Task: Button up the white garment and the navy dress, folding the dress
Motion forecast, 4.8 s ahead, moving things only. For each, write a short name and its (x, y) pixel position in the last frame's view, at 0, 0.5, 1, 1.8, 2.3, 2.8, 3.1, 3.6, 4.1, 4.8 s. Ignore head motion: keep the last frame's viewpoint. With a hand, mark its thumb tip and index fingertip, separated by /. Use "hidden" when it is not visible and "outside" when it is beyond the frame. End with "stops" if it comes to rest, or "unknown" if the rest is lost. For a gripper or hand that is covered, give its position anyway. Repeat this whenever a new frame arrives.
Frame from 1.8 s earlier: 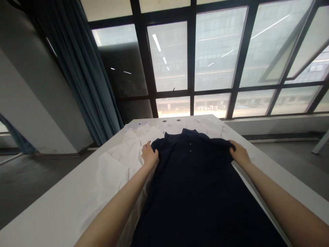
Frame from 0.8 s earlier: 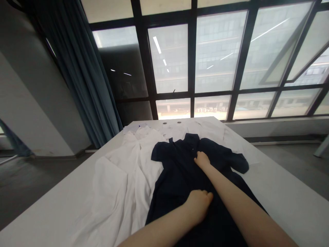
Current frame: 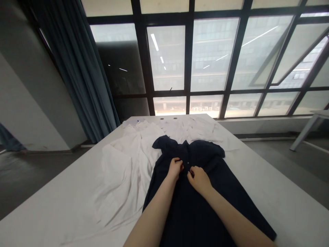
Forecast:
left hand: (183, 160)/(181, 159) (179, 168)/(180, 164) (188, 167)/(188, 164) (187, 167)/(190, 166) (187, 166)/(189, 164) (188, 168)/(191, 165) (188, 167)/(189, 166) (188, 170)/(190, 167) (188, 170)/(190, 169) (187, 169)/(189, 160)
right hand: (189, 171)/(190, 173) (188, 169)/(186, 169) (192, 165)/(190, 168) (190, 167)/(188, 168) (191, 167)/(189, 168) (191, 165)/(189, 168) (191, 165)/(190, 166) (192, 167)/(192, 167) stops

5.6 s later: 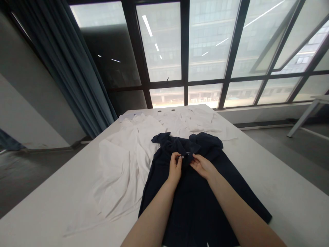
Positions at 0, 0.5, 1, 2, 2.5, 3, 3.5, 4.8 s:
left hand: (180, 157)/(180, 155) (171, 151)/(169, 150) (184, 158)/(182, 155) (184, 158)/(183, 157) (186, 160)/(188, 155) (186, 160)/(187, 159) (184, 158)/(185, 160) (185, 159)/(187, 157)
right hand: (194, 155)/(195, 154) (184, 161)/(186, 158) (190, 157)/(186, 156) (188, 160)/(187, 159) (188, 158)/(190, 159) (189, 157)/(192, 160) (189, 157)/(193, 158) (189, 158)/(194, 159)

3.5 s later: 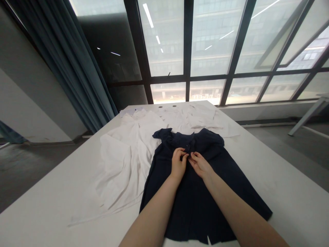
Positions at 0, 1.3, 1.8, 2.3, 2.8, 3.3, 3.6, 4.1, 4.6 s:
navy button-up dress: (195, 183) (194, 184) (195, 184) (193, 179) (192, 175) (191, 172) (190, 170) (192, 173) (196, 184)
left hand: (186, 155)/(187, 156) (187, 155)/(189, 154) (175, 149)/(176, 149) (179, 132)/(176, 124) (177, 144)/(178, 138) (176, 131)/(174, 125) (179, 138)/(180, 135) (179, 136)/(178, 128) (192, 154)/(195, 153)
right hand: (191, 153)/(195, 154) (191, 154)/(196, 155) (197, 150)/(202, 153) unknown

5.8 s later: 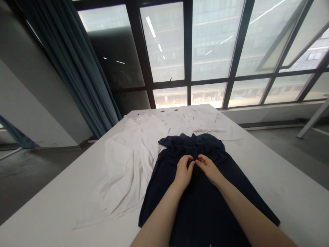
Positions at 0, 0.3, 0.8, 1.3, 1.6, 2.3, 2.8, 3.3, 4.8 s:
left hand: (193, 162)/(194, 161) (194, 162)/(196, 157) (194, 161)/(196, 159) (194, 161)/(196, 160) (194, 161)/(195, 160) (193, 160)/(195, 159) (178, 151)/(178, 151) (184, 155)/(182, 153) (193, 160)/(194, 162)
right hand: (196, 161)/(195, 160) (196, 161)/(196, 161) (197, 159)/(197, 162) (198, 159)/(198, 160) (198, 159)/(198, 161) (198, 159)/(199, 161) (213, 150)/(213, 153) (195, 159)/(195, 159) (195, 161)/(193, 161)

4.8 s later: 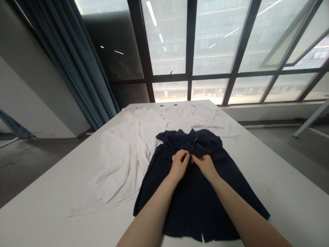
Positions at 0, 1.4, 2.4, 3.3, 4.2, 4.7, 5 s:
left hand: (189, 155)/(191, 157) (186, 153)/(184, 149) (188, 154)/(189, 154) (177, 149)/(178, 148) (191, 159)/(192, 159) (190, 159)/(193, 161) (187, 155)/(190, 156)
right hand: (192, 156)/(190, 155) (193, 154)/(191, 151) (191, 155)/(191, 157) (185, 162)/(189, 161) (192, 158)/(192, 158) (194, 159)/(192, 158) (195, 157)/(194, 158)

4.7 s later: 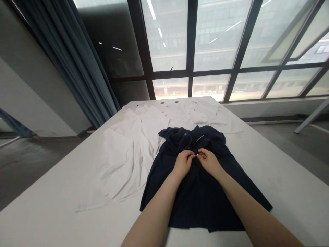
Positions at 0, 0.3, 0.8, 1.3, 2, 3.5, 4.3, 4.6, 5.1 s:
left hand: (194, 156)/(197, 157) (191, 151)/(194, 152) (186, 148)/(188, 150) (187, 149)/(189, 150) (189, 150)/(188, 149) (194, 158)/(195, 161) (197, 157)/(196, 159) (195, 154)/(195, 157) (153, 142)/(156, 145)
right hand: (197, 155)/(196, 154) (199, 154)/(198, 154) (195, 162)/(204, 165) (202, 166)/(196, 162) (196, 167)/(196, 168) (197, 156)/(197, 157) (199, 153)/(198, 156) (198, 152)/(195, 153) (227, 142)/(224, 144)

